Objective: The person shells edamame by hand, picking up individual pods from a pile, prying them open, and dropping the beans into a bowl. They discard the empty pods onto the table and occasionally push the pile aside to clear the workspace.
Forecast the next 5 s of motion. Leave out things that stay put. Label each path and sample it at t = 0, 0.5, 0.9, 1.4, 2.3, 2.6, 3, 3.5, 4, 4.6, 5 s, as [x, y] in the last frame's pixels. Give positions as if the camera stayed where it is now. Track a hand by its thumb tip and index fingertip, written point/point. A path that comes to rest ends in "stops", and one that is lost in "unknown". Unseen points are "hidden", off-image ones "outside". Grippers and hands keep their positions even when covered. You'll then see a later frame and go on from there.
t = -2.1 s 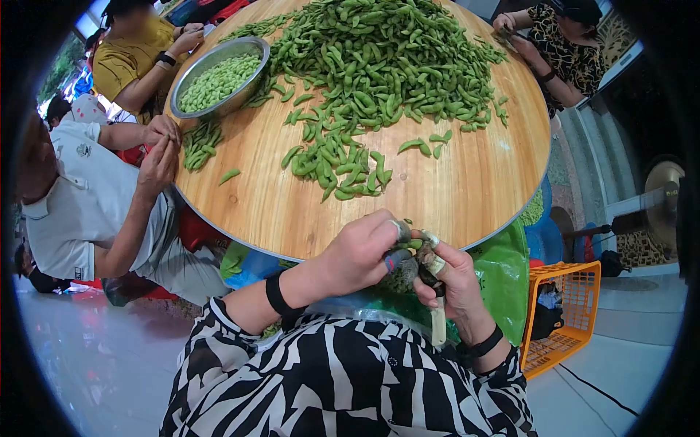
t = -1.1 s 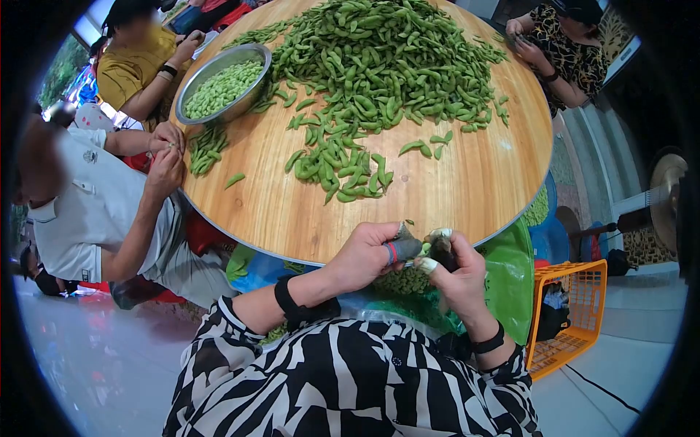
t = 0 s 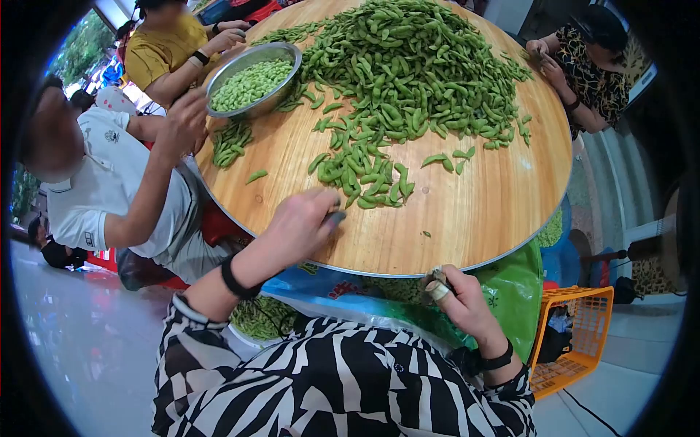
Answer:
small knife with pale handle: [434, 293] [434, 307] [427, 304] [439, 301] [445, 312] [447, 307] [448, 270] [438, 284] [439, 293] [442, 305] [428, 299]
green edamame pod: hidden [369, 207] [413, 232] [419, 236] [421, 241] [426, 241] [425, 249] [410, 288] hidden hidden hidden
green edamame pod: hidden hidden hidden hidden hidden hidden hidden hidden hidden [330, 179] [400, 228]
left hand: [336, 227]/[326, 220] [360, 221]/[359, 208] [405, 242]/[405, 224] [414, 243]/[413, 224] [407, 250]/[419, 236] [414, 244]/[415, 247] [419, 242]/[416, 253] [394, 288]/[388, 287] [326, 194]/[324, 184] [323, 187]/[326, 179] [388, 224]/[396, 217]
right hand: [430, 292]/[428, 283] [428, 265]/[406, 248] [428, 256]/[412, 228] [433, 255]/[417, 228] [438, 256]/[418, 235] [436, 264]/[420, 242] [423, 262]/[427, 245] [431, 288]/[433, 275] [428, 288]/[429, 285] [430, 270]/[411, 263] [421, 246]/[401, 235]

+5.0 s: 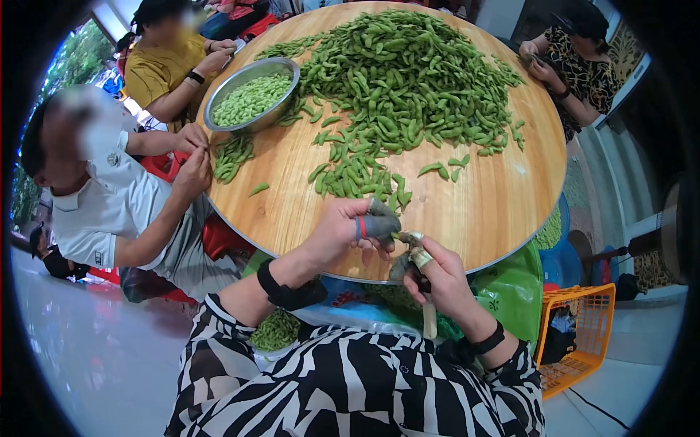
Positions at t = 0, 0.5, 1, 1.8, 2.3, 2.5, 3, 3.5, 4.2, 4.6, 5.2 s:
small knife with pale handle: [428, 303] [427, 303] [435, 301] [480, 306] [471, 298] [476, 300] [465, 305] [463, 305] [463, 313] [471, 281] [458, 301]
green edamame pod: [398, 235] [407, 239] [415, 237] hidden hidden hidden hidden hidden hidden hidden hidden
green edamame pod: [431, 168] [431, 168] [431, 168] [431, 168] [436, 168] [436, 177] [453, 241] [447, 250] [450, 251] [454, 265] [342, 299]
left hand: [387, 232]/[394, 225] [395, 245]/[401, 232] [399, 244]/[405, 236] [334, 303]/[339, 291] [426, 174]/[423, 164] [427, 177]/[426, 167] [443, 245]/[454, 238] [435, 246]/[444, 240] [445, 262]/[446, 252] [447, 262]/[448, 272] [329, 312]/[333, 300]
right hand: [419, 252]/[400, 242] [422, 257]/[404, 235] [429, 259]/[414, 234] [478, 272]/[470, 257] [472, 258]/[457, 246] [479, 256]/[462, 242] [469, 260]/[455, 233] [461, 260]/[446, 240] [464, 264]/[442, 248] [449, 274]/[458, 251] [448, 305]/[448, 291]

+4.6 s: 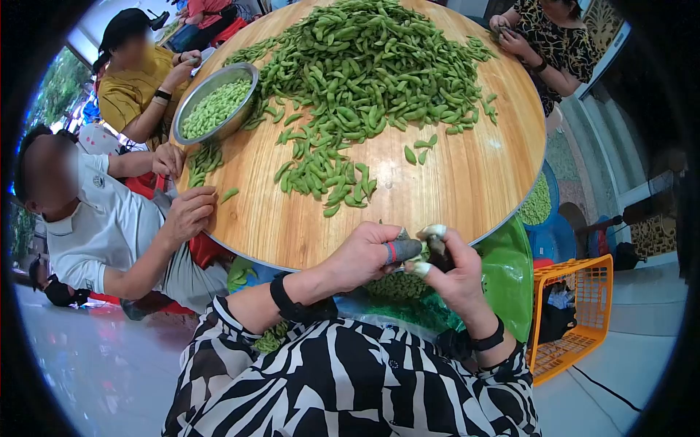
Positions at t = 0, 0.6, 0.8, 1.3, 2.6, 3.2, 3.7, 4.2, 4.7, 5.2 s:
small knife with pale handle: [441, 267] [432, 288] [429, 280] [448, 293] [432, 296] [434, 282] [435, 286] [445, 293] [428, 292] [420, 296]
green edamame pod: [422, 251] [313, 294] hidden hidden hidden hidden hidden hidden hidden hidden
green edamame pod: [410, 155] [410, 155] [410, 155] [407, 160] [410, 234] [417, 252] hidden hidden hidden hidden
green edamame pod: hidden hidden hidden hidden hidden hidden hidden [379, 175] [413, 225] [403, 229]
left hand: [412, 248]/[415, 259] [300, 309]/[303, 296] [308, 280]/[306, 269] [398, 162]/[405, 154] [399, 238]/[405, 207] [411, 255]/[412, 236] [302, 283]/[300, 272] [371, 181]/[371, 171] [402, 230]/[407, 220] [394, 233]/[393, 210]
right hand: [416, 261]/[424, 236] [422, 293]/[421, 279] [421, 280]/[414, 260] [444, 254]/[427, 241] [424, 246]/[403, 228] [417, 265]/[416, 248] [419, 287]/[419, 273] [440, 259]/[422, 240] [430, 243]/[412, 221] [420, 246]/[403, 221]

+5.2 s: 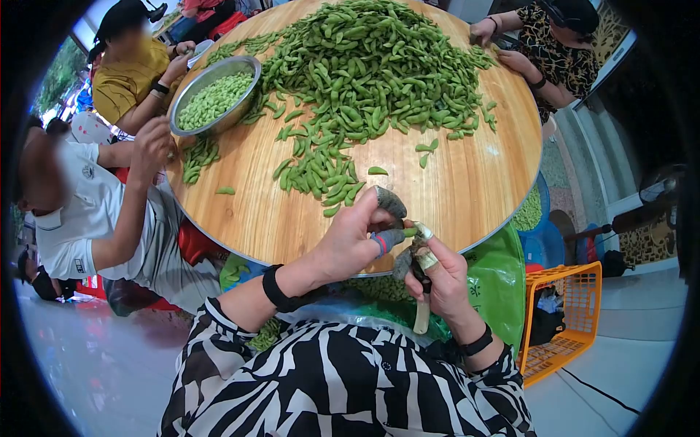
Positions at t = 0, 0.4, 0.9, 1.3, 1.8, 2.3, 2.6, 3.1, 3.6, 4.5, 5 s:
small knife with pale handle: [423, 298] [428, 295] [435, 307] [440, 302] [451, 263] [433, 282] [421, 280] [427, 290] [428, 295] [436, 294] [441, 305]
green edamame pod: [409, 232] [415, 236] [420, 242] [428, 239] [434, 251] [348, 250] [238, 186] stops
green edamame pod: hidden hidden hidden hidden hidden hidden hidden [367, 226] [371, 222] [418, 239] [420, 247]
left hand: [398, 235]/[398, 212] [404, 235]/[402, 215] [407, 251]/[420, 235] [420, 244]/[420, 240] [429, 239]/[425, 246] [345, 258]/[342, 247] [299, 217]/[299, 202] [336, 203]/[337, 194] [366, 228]/[364, 214] [409, 239]/[414, 229] [413, 256]/[414, 245]
right hand: [424, 249]/[407, 224] [427, 250]/[411, 229] [434, 253]/[416, 233] [438, 256]/[422, 238] [431, 261]/[438, 242] [423, 286]/[419, 273] [418, 285]/[407, 263] [421, 274]/[404, 256] [419, 255]/[401, 236] [428, 251]/[414, 227] [434, 258]/[416, 239]

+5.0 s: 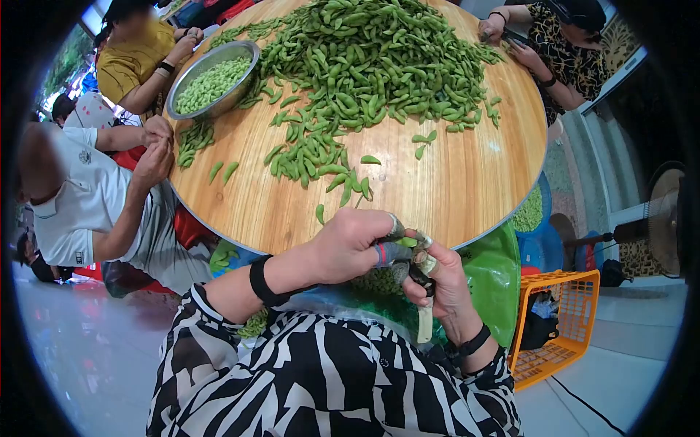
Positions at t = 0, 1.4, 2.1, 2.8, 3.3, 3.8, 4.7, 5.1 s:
small knife with pale handle: [425, 305] [417, 275] [422, 276] [417, 292] [417, 289] [429, 268] [429, 273] [414, 290]
green edamame pod: [407, 243] [384, 269] [258, 207] stops
green edamame pod: hidden [358, 219] [369, 221] [400, 228] [399, 231] [409, 247] [411, 263] [342, 232]
left hand: [399, 251]/[401, 239] [382, 274]/[371, 272] [362, 232]/[361, 219] [393, 235]/[397, 219] [393, 240]/[389, 213] [402, 243]/[404, 231] [400, 265]/[411, 247] [278, 244]/[283, 232]
right hand: [422, 254]/[404, 233] [403, 283]/[408, 268] [411, 275]/[408, 264] [415, 248]/[401, 220] [410, 249]/[396, 223] [416, 261]/[409, 236] [418, 278]/[421, 265] [406, 299]/[411, 289]

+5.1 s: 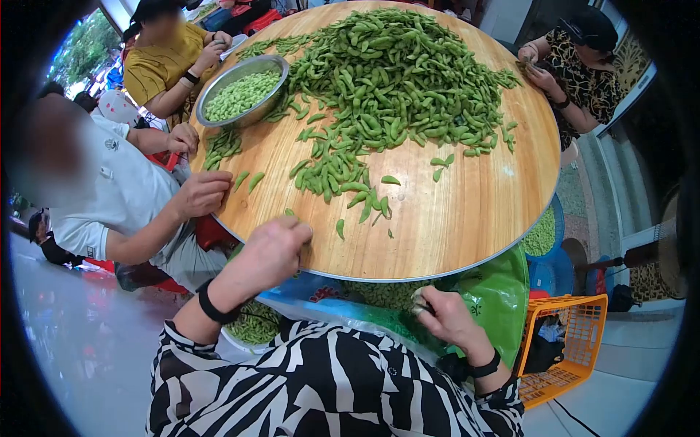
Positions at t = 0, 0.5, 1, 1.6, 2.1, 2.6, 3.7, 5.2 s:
small knife with pale handle: [424, 306] [433, 310] [417, 306] [421, 303] [422, 305] [427, 285] [436, 304] [441, 314]
green edamame pod: [360, 247] [290, 209] stops
green edamame pod: [340, 228] [343, 228] [401, 247] [404, 246] [404, 249] [411, 268] hidden hidden
green edamame pod: [354, 187] [354, 187] [354, 187] [354, 187] [354, 187] [354, 187] [368, 185] [433, 246]
left hand: [299, 253]/[305, 242] [335, 233]/[342, 221] [391, 245]/[395, 233] [403, 252]/[401, 236] [400, 254]/[393, 229] [405, 265]/[407, 249] [363, 190]/[364, 183] [415, 251]/[420, 239]
right hand: [416, 314]/[422, 304] [428, 282]/[412, 270] [413, 264]/[399, 250] [426, 260]/[417, 233] [414, 266]/[402, 241] [415, 283]/[412, 257] [436, 267]/[420, 245] [445, 259]/[427, 238]

